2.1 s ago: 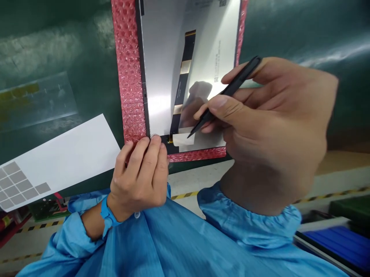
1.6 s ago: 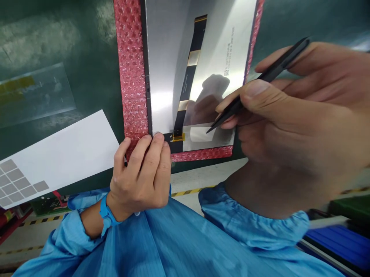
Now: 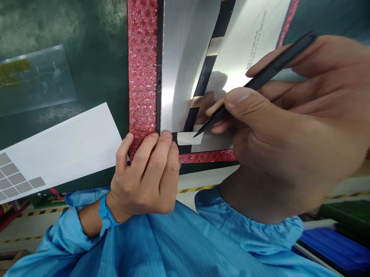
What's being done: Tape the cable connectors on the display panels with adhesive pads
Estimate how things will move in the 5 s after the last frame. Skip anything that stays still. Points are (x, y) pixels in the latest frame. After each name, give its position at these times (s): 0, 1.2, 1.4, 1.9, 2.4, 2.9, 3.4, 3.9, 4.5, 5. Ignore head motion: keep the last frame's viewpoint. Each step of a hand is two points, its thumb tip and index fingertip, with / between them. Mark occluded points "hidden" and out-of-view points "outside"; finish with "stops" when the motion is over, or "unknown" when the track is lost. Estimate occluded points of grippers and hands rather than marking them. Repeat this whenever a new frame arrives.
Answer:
black tweezers: (256, 83) (296, 75) (296, 75) (292, 74) (262, 86) (288, 81) (257, 85) (257, 86) (257, 86) (253, 87)
gray adhesive pad: (190, 138) (215, 127) (214, 127) (208, 127) (193, 140) (217, 133) (190, 140) stops
left hand: (173, 161)/(175, 144) (171, 161)/(175, 145) (170, 161)/(176, 145) (170, 161)/(175, 144) (169, 160)/(175, 145) (168, 159)/(174, 145) (168, 160)/(174, 145) (167, 161)/(180, 147) (171, 160)/(180, 144) (182, 160)/(183, 136)
right hand: (221, 100)/(246, 80) (257, 82)/(296, 72) (264, 76)/(294, 74) (269, 67)/(288, 72) (224, 91)/(253, 85) (257, 78)/(285, 75) (224, 95)/(244, 81) (224, 105)/(246, 82) (224, 101)/(247, 85) (223, 101)/(251, 86)

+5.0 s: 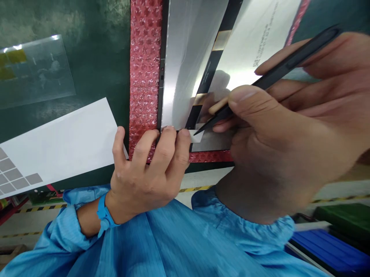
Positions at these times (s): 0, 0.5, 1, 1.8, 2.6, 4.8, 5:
black tweezers: (267, 80) (260, 67) (313, 64) (338, 76) (284, 90) (286, 50) (274, 47)
display panel on pink bubble wrap: (219, 50) (219, 50) (219, 50) (219, 50) (193, 77) hidden hidden
gray adhesive pad: (194, 136) (184, 132) (184, 132) (184, 132) hidden hidden hidden
left hand: (184, 158)/(186, 133) (166, 146)/(181, 117) (162, 143)/(177, 118) (183, 157)/(193, 127) (186, 106)/(125, 65) unknown
right hand: (233, 96)/(264, 79) (239, 54)/(253, 53) (339, 31)/(336, 47) (306, 73)/(330, 77) (275, 73)/(286, 86) outside/(260, 51) outside/(262, 41)

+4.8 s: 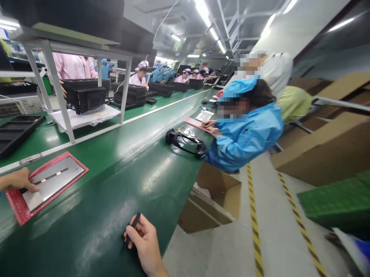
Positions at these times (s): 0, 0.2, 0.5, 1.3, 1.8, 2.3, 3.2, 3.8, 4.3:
black tweezers: (131, 232) (129, 231) (127, 230) (140, 239) (147, 248) outside outside outside outside
display panel on pink bubble wrap: (51, 182) (45, 185) (39, 183) (107, 244) (113, 252) (116, 241) stops
left hand: (47, 183)/(30, 178) (46, 184)/(29, 187) (29, 173)/(22, 177) (99, 276)/outside outside/(85, 266) outside outside outside outside
right hand: (125, 223)/(130, 229) (122, 223)/(128, 226) (120, 221)/(126, 222) (131, 220)/(131, 219) (133, 224)/(136, 234) outside outside outside outside

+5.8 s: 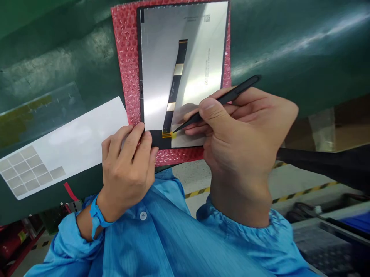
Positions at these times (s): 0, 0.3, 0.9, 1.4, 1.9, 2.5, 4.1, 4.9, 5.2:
black tweezers: (216, 104) (220, 103) (220, 102) (223, 102) (223, 102) (223, 101) (145, 142) (61, 163) (56, 168)
gray adhesive pad: (57, 172) (57, 172) (57, 172) (57, 172) (57, 172) (57, 172) (57, 172) (57, 172) (61, 189)
left hand: (151, 149)/(152, 135) (151, 149)/(154, 136) (152, 149)/(154, 135) (152, 150)/(156, 135) (152, 150)/(155, 135) (159, 151)/(159, 136) (69, 182)/(52, 162) (61, 182)/(63, 161) (59, 180)/(62, 161)
right hand: (194, 99)/(198, 105) (197, 101)/(200, 105) (196, 102)/(198, 105) (198, 102)/(200, 105) (196, 102)/(199, 104) (196, 102)/(197, 105) (113, 135)/(126, 138) (49, 170)/(61, 166) (34, 175)/(59, 165)

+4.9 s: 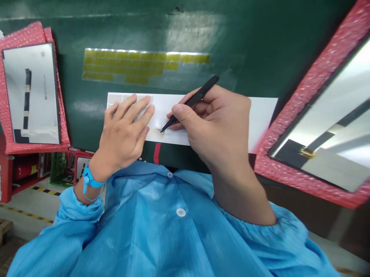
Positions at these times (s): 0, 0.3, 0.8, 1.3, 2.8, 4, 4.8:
black tweezers: (190, 104) (196, 104) outside outside outside outside outside
gray adhesive pad: (156, 134) (157, 132) outside (336, 145) (323, 147) (327, 143) (305, 139)
left hand: (146, 128)/(155, 111) (144, 126)/(154, 109) (241, 136)/(263, 118) (300, 148)/(317, 130) (305, 150)/(327, 134) (296, 151)/(322, 138) (296, 174)/(333, 138)
right hand: (164, 106)/(177, 109) (174, 97)/(183, 105) outside outside outside outside outside

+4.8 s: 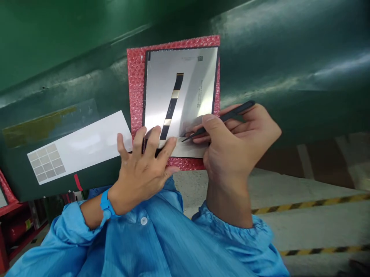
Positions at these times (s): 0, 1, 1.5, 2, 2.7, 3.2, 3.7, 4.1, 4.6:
black tweezers: (219, 121) hidden hidden (196, 100) (203, 76) (198, 79) (214, 74) (251, 82) (261, 89)
display panel on pink bubble wrap: (178, 100) (150, 150) outside outside stops
display panel on pink bubble wrap: hidden hidden hidden outside outside outside hidden outside (156, 119)
left hand: (175, 168)/(172, 140) (154, 135)/(136, 156) outside (27, 98)/(29, 97) outside unknown

